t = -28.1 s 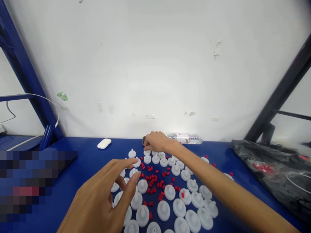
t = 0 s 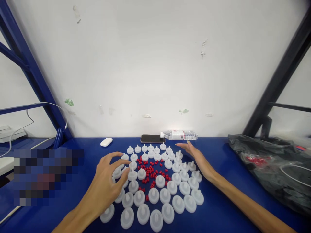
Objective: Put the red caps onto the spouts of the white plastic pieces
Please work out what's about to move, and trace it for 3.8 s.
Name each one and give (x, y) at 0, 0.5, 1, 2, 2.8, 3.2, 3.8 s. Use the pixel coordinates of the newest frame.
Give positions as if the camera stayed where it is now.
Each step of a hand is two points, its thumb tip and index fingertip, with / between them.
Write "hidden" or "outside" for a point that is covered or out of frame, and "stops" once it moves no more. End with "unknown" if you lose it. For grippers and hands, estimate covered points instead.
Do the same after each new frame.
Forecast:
left hand: (129, 169)/(130, 164) (131, 167)/(128, 168) (133, 170)/(132, 173) (119, 142)/(119, 140) stops
right hand: (189, 143)/(177, 145) (187, 145)/(176, 148) (186, 146)/(175, 148) (197, 138)/(184, 144) (194, 139)/(197, 155) (195, 145)/(195, 156) (195, 146)/(194, 155)

